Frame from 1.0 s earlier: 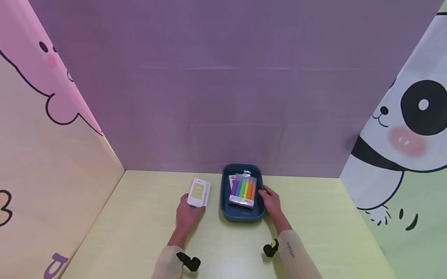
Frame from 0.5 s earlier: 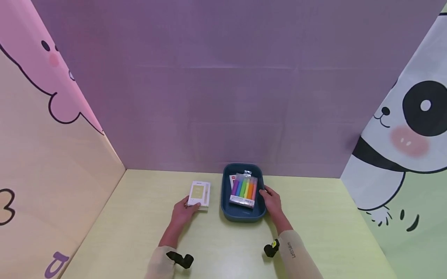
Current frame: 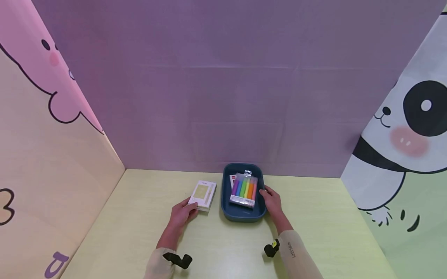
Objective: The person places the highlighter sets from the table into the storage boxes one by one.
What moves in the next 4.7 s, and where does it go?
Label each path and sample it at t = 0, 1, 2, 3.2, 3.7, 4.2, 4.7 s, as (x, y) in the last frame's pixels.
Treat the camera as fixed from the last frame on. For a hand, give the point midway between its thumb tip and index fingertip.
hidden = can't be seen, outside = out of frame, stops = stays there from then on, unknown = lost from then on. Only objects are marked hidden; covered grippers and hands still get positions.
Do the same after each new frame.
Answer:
white and yellow box: (203, 195) (207, 183) (225, 182) (240, 181) (242, 181) (245, 185) (246, 187)
left hand: (191, 198) (194, 189) (210, 188) (226, 185) (227, 185) (231, 186) (234, 188)

